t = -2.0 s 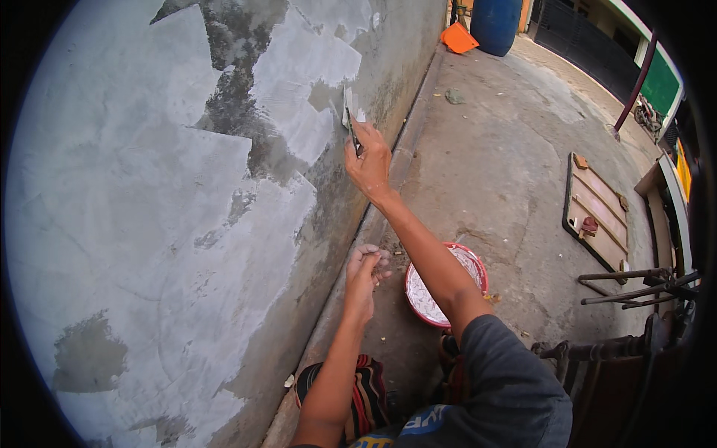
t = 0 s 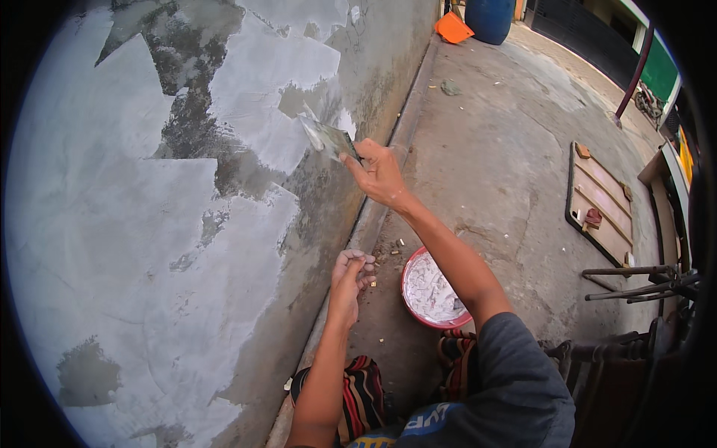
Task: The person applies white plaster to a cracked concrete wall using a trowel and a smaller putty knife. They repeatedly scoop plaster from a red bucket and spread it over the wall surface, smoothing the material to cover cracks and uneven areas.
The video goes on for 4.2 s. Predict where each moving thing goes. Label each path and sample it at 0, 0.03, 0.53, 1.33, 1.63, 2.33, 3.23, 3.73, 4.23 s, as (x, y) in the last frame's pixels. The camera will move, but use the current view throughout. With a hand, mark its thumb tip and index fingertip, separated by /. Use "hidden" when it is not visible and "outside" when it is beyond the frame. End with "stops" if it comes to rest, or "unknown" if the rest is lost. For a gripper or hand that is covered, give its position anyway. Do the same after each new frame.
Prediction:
flat metal plastering blade: (329, 138) (322, 147) (297, 143) (309, 177) (323, 98) (397, 203) (352, 265) (326, 307) (349, 287)
red plaster bucket: (440, 287) (440, 287) (440, 287) (440, 287) (440, 287) (440, 287) (440, 287) (440, 287) (463, 247)
left hand: (361, 258)/(363, 255) (362, 256)/(363, 254) (361, 257)/(363, 255) (364, 254)/(365, 252) (361, 257)/(362, 255) (403, 292)/(396, 294) (392, 317)/(379, 324) (432, 318)/(427, 324) (450, 290)/(431, 276)
right hand: (346, 154)/(347, 152) (344, 155)/(345, 152) (315, 159)/(310, 135) (338, 172)/(322, 155) (346, 120)/(338, 103) (400, 211)/(399, 202) (359, 273)/(354, 267) (335, 311)/(326, 309) (359, 292)/(349, 289)

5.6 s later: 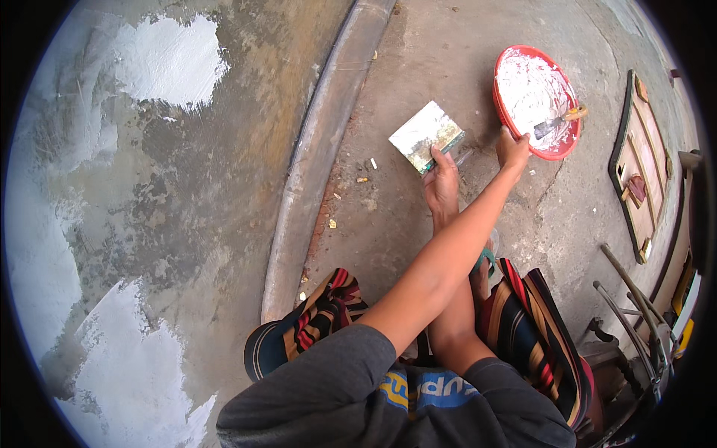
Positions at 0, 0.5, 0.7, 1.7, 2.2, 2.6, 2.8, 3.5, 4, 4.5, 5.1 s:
flat metal plastering blade: (427, 138) (375, 5) outside hidden hidden hidden hidden hidden hidden hidden hidden
red plaster bucket: (537, 103) (551, 93) stops
left hand: (526, 133)/(516, 127) (485, 138)/(470, 113) (402, 202)/(397, 180) (346, 258)/(327, 232) (353, 252)/(333, 224) (346, 243)/(329, 218) (351, 235)/(333, 210) (352, 228)/(334, 202) (359, 220)/(341, 195) (344, 230)/(326, 208) (353, 220)/(334, 198)
right hand: (449, 140)/(441, 138) (383, 20)/(368, 26) outside unknown

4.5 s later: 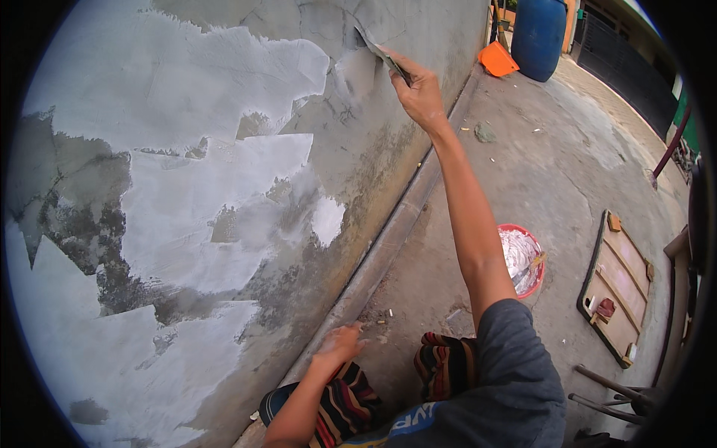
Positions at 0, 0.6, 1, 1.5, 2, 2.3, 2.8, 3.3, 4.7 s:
flat metal plastering blade: (381, 54) (396, 65) (334, 84) (361, 36) (328, 114) (355, 114) (346, 116) (383, 127) (347, 138)
right hand: (392, 75)/(380, 51) (412, 90)/(395, 68) (345, 118)/(333, 80) (392, 64)/(366, 37) (362, 135)/(327, 110) (382, 133)/(357, 109) (379, 128)/(362, 110) (387, 147)/(388, 134) (344, 160)/(350, 131)

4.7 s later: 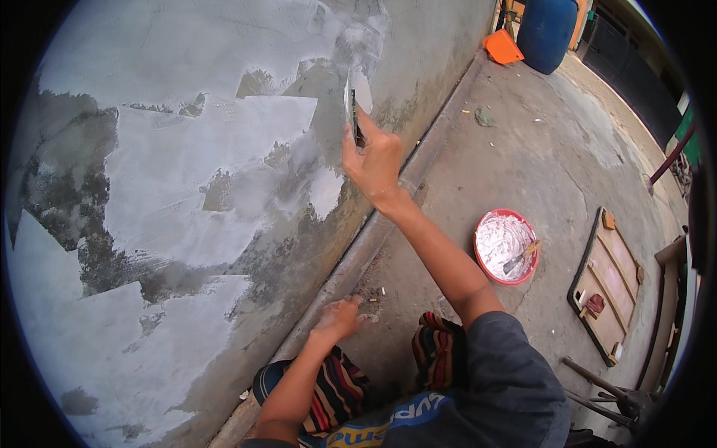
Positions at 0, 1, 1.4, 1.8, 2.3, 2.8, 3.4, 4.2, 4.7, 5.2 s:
flat metal plastering blade: (353, 108) (384, 94) (403, 88) (344, 120) (326, 147) (359, 80) (308, 88) (301, 129) (331, 62) (279, 159)
left hand: (364, 317)/(356, 302) (362, 318)/(352, 302) (369, 316)/(360, 301) (366, 316)/(355, 302) (366, 317)/(355, 303) (368, 318)/(357, 301) (367, 319)/(356, 303) (366, 320)/(356, 304) (373, 319)/(363, 299) (378, 324)/(368, 305)
right hand: (349, 130)/(356, 101) (387, 108)/(390, 98) (399, 105)/(400, 93) (367, 134)/(361, 105) (361, 154)/(343, 130) (375, 104)/(363, 79) (342, 111)/(322, 76) (340, 146)/(306, 124) (364, 98)/(339, 67) (307, 181)/(281, 156)

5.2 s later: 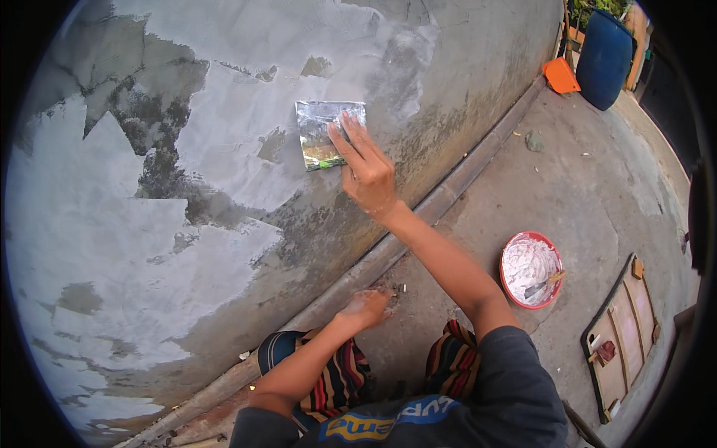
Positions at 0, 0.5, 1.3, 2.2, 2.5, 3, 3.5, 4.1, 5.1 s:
flat metal plastering blade: (330, 133) (368, 107) (353, 133) (302, 169) (331, 146) (330, 132) (334, 117) (341, 68) (235, 186)
left hand: (391, 313)/(387, 294) (388, 314)/(383, 294) (390, 318)/(386, 298) (399, 320)/(397, 304) (397, 320)/(398, 304) (396, 316)/(395, 301) stops
right hand: (352, 158)/(332, 130) (394, 143)/(370, 113) (368, 160)/(352, 127) (321, 200)/(314, 171) (332, 178)/(333, 145) (330, 181)/(323, 140) (339, 161)/(332, 124) (356, 109)/(339, 74) (291, 168)/(243, 160)

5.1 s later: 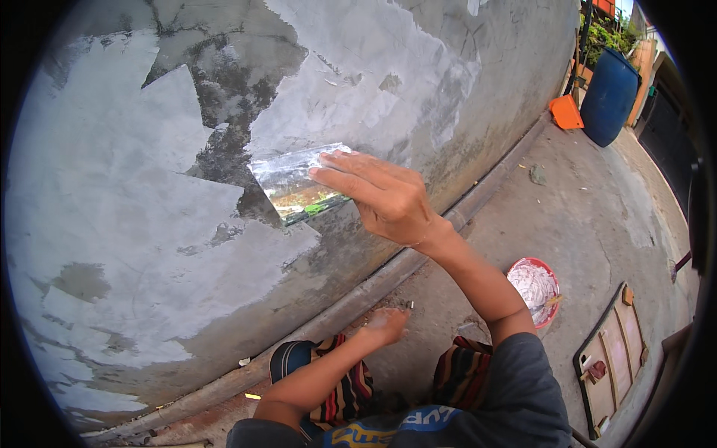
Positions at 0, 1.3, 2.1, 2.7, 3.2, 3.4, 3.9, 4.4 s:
flat metal plastering blade: (305, 181) (297, 180) (324, 243) (423, 108) (370, 100) (307, 122) (414, 80) (368, 80)
left hand: (403, 332)/(403, 314) (409, 327)/(409, 308) (409, 322)/(400, 314) (409, 327)/(401, 316) (424, 322)/(422, 310) (431, 323)/(432, 313) (425, 327)/(424, 314) (427, 330)/(426, 312)
right hand: (362, 174)/(325, 156) (346, 196)/(325, 163) (352, 254)/(339, 238) (435, 130)/(437, 110) (368, 124)/(381, 93) (315, 149)/(316, 110) (414, 108)/(427, 91) (388, 112)/(376, 82)

